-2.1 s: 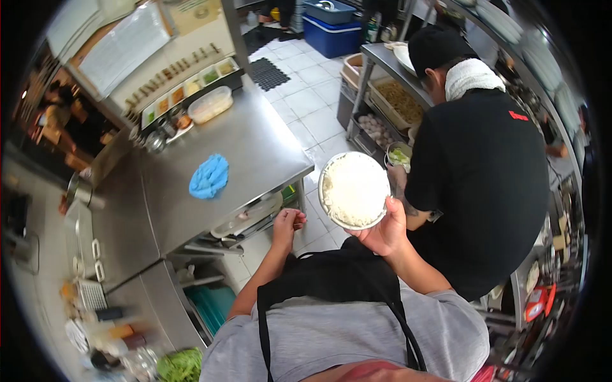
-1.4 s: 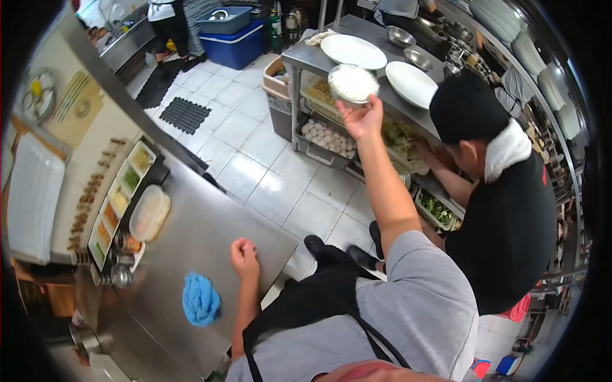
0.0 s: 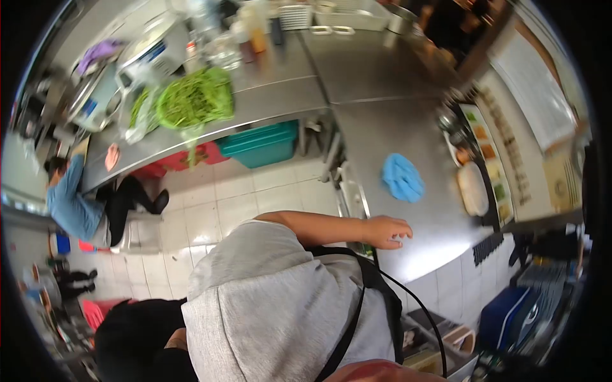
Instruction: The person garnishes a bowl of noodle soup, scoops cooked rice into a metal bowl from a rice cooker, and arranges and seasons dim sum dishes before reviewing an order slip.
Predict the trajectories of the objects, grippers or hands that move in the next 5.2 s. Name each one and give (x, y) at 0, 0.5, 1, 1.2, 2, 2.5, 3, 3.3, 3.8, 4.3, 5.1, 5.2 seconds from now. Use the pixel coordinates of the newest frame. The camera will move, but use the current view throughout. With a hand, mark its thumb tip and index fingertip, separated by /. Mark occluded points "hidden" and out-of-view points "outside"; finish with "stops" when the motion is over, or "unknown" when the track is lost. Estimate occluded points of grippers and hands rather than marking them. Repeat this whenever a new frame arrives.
small metal rice bowl: hidden hidden (114, 106) (114, 106) (121, 106) (113, 99) (108, 99) (103, 87) (117, 40) (125, 37) (126, 40) (124, 43)
white rice paddle: hidden (121, 101) (121, 101) (121, 101) (111, 94) (113, 83) (122, 83) (112, 62) (147, 35) (143, 46) (132, 29) (128, 32)
left hand: (396, 243)/(404, 235) (164, 124)/(163, 116) (100, 124)/(101, 123) (96, 105)/(97, 104) (118, 96)/(119, 95) (110, 100)/(108, 93) (105, 106)/(105, 95) (99, 93)/(102, 89) (115, 44)/(120, 41) (121, 39)/(127, 40) (123, 44)/(128, 42) (121, 44)/(127, 41)
right hand: (453, 381)/outside (428, 169)/(457, 178) (176, 53)/(175, 47) (125, 81)/(125, 77) (115, 88)/(116, 88) (123, 82)/(122, 79) (131, 84)/(129, 78) (120, 60)/(119, 56) (149, 36)/(151, 35) (144, 48)/(146, 48) (138, 29)/(139, 28) (135, 29)/(136, 25)

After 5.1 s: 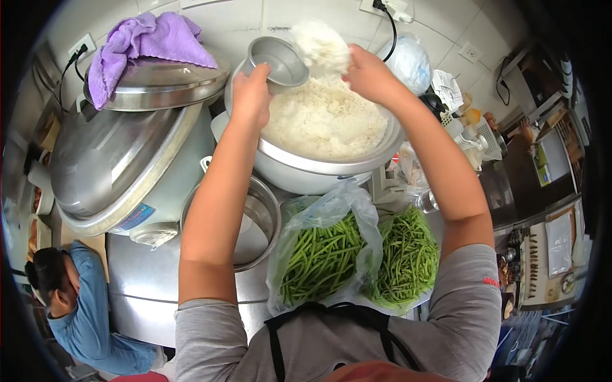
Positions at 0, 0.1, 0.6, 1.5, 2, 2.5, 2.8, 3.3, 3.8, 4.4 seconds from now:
small metal rice bowl: (278, 62) (280, 69) (270, 59) (278, 61) (290, 81) (295, 71) (285, 66) (291, 66) (301, 81) (308, 83)
white rice paddle: (325, 50) (308, 46) (311, 83) (325, 134) (317, 56) (339, 54) (297, 110) (318, 138) (324, 75) (325, 88)
left hand: (263, 67)/(268, 65) (267, 67)/(274, 64) (257, 64)/(263, 64) (266, 63)/(272, 63) (277, 76)/(286, 76) (276, 76)/(285, 74) (270, 75)/(276, 69) (276, 76)/(279, 72) (291, 87)/(297, 81) (299, 93)/(307, 84)
right hand: (350, 69)/(342, 60) (341, 60)/(335, 47) (317, 86)/(308, 82) (345, 138)/(340, 139) (345, 89)/(337, 66) (357, 77)/(353, 60) (316, 109)/(305, 99) (337, 135)/(322, 127) (362, 104)/(348, 76) (355, 101)/(342, 91)

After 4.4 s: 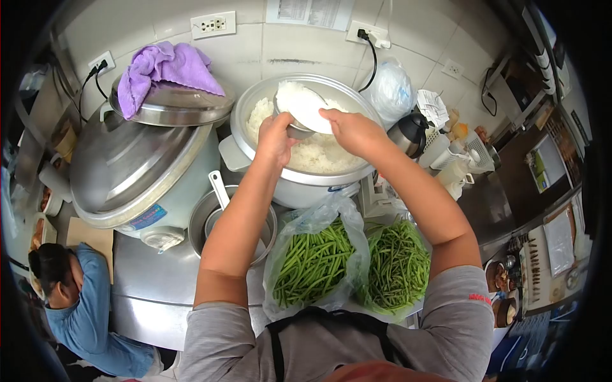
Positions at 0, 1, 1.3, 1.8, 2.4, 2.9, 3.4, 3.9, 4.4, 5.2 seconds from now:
small metal rice bowl: (298, 109) (292, 100) (287, 113) (258, 142) (171, 247) (144, 328) (139, 332) (138, 332) (160, 330) (469, 372)
white rice paddle: (312, 112) (335, 121) (303, 115) (278, 129) (247, 189) (232, 233) (232, 233) (232, 233) (232, 233) hidden
steel rice cooker lid: (172, 99) (172, 99) (172, 99) (172, 99) (172, 99) (176, 91) (172, 88) (315, 115) (304, 121) (286, 109)
purple cloth: (164, 72) (164, 72) (164, 72) (164, 72) (164, 72) (159, 68) (149, 69) (290, 92) (284, 100) (298, 86)
left hand: (291, 116)/(297, 109) (295, 116)/(273, 106) (290, 132)/(274, 121) (248, 160)/(242, 140) (168, 263)/(166, 238) (146, 350)/(141, 322) (142, 355)/(140, 335) (139, 355)/(136, 332) (158, 355)/(156, 327) (454, 377)/(454, 355)
right hand: (335, 121)/(325, 114) (343, 110)/(328, 120) (311, 122)/(309, 111) (294, 143)/(288, 134) (260, 216)/(257, 202) (177, 61)/(177, 43) (156, 64)/(155, 50) (311, 79)/(304, 69) (316, 97)/(307, 81) (458, 380)/(447, 374)

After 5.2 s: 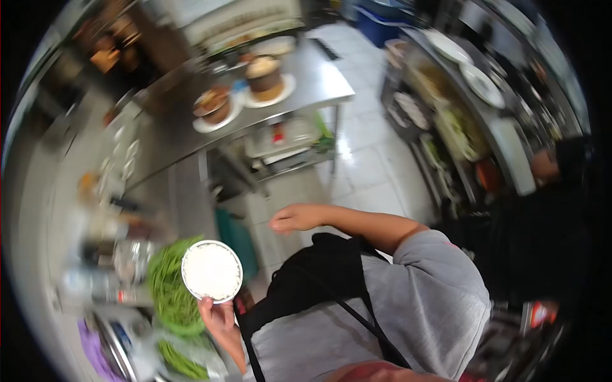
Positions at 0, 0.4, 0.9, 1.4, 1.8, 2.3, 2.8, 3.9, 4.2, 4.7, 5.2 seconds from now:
small metal rice bowl: (211, 271) (369, 124) (407, 63) (446, 30) (441, 36) (442, 47) stops
chicken feet steamer on white plate: (214, 107) (214, 107) (214, 107) (214, 107) (214, 107) (214, 107) (214, 107) (211, 105) (194, 105) (185, 101) (200, 85)
dumpling steamer on white plate: (265, 78) (265, 78) (265, 78) (265, 78) (265, 78) (265, 78) (265, 78) (256, 79) (233, 87) (209, 101) (209, 101)
left hand: (210, 299)/(204, 274) (348, 127)/(351, 126) (352, 67)/(354, 68) (364, 49)/(366, 51) (380, 49)/(380, 51) (393, 82)/(394, 88) (329, 128)/(334, 127) (208, 127)/(206, 129) (188, 125)/(187, 127) (179, 119)/(178, 121) (191, 101)/(190, 102)
right hand: (273, 224)/(272, 228) (391, 118)/(361, 126) (426, 69)/(407, 67) (454, 32)/(452, 36) (440, 43)/(440, 41) (443, 50)/(446, 49) (341, 66)/(338, 65) (274, 81)/(274, 82) (253, 92)/(254, 91) (235, 63)/(240, 61) (225, 47)/(228, 49)

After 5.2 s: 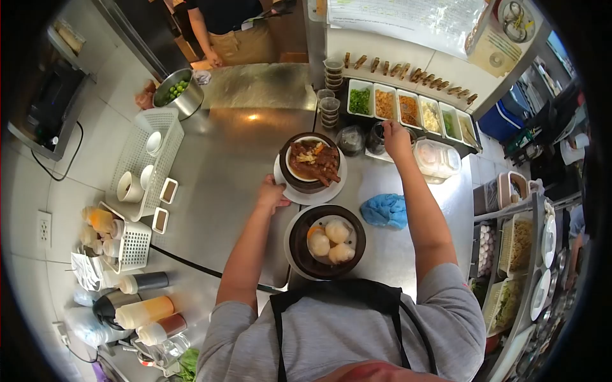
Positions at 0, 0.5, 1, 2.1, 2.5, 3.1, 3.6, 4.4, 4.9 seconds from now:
chicken feet steamer on white plate: (312, 164) (319, 163) (319, 164) (317, 163) (321, 164) (321, 164) (327, 167) (317, 161) (319, 164)
metal spoon: (382, 132) (389, 136) (383, 134) (330, 148) (384, 128) (482, 188) hidden (411, 217) (411, 131)
left hand: (284, 184)/(281, 178) (290, 181)/(288, 176) (290, 181)/(287, 176) (289, 181)/(286, 175) (289, 181)/(286, 174) (288, 178)/(288, 170) (315, 179)/(315, 171) (287, 178)/(285, 172) (288, 180)/(286, 176)
right hand: (385, 123)/(385, 125) (410, 133)/(403, 133) (395, 131)/(391, 131) (354, 142)/(350, 143) (404, 134)/(398, 133) (477, 203)/(487, 192) unknown

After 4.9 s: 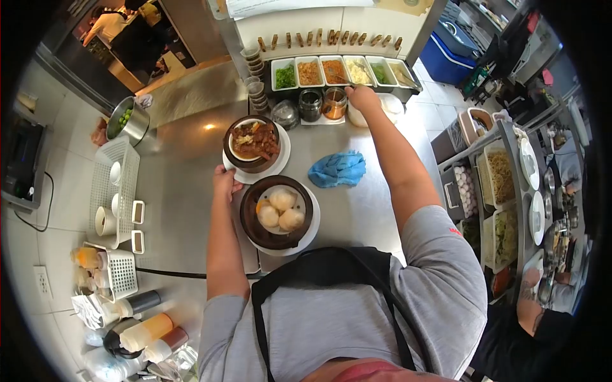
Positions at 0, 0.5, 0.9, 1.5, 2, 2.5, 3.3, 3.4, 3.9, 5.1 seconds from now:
chicken feet steamer on white plate: (254, 144) (255, 145) (254, 145) (255, 144) (255, 144) (252, 146) (220, 160) (220, 160) (219, 157) (215, 153)
metal spoon: (339, 90) (355, 98) (312, 97) (326, 82) (338, 88) stops
blue cloth: (337, 169) (337, 169) (337, 169) (337, 169) (337, 169) (316, 145) (257, 147) (260, 159) (270, 151) (278, 148)
left hand: (234, 169)/(232, 166) (233, 168)/(232, 166) (233, 169)/(232, 166) (234, 167)/(232, 164) (234, 168)/(232, 165) (234, 168)/(231, 165) (211, 192)/(213, 191) (201, 186)/(203, 184) (225, 187)/(231, 188) (212, 185)/(198, 174)
right hand: (347, 88)/(357, 93) (373, 93)/(371, 103) (337, 88)/(337, 100) (352, 84)/(350, 92) (328, 140)/(330, 134) (279, 142)/(281, 131) (260, 153)/(250, 151) (264, 164)/(253, 164) (255, 138)/(244, 136) (257, 162)/(247, 166)

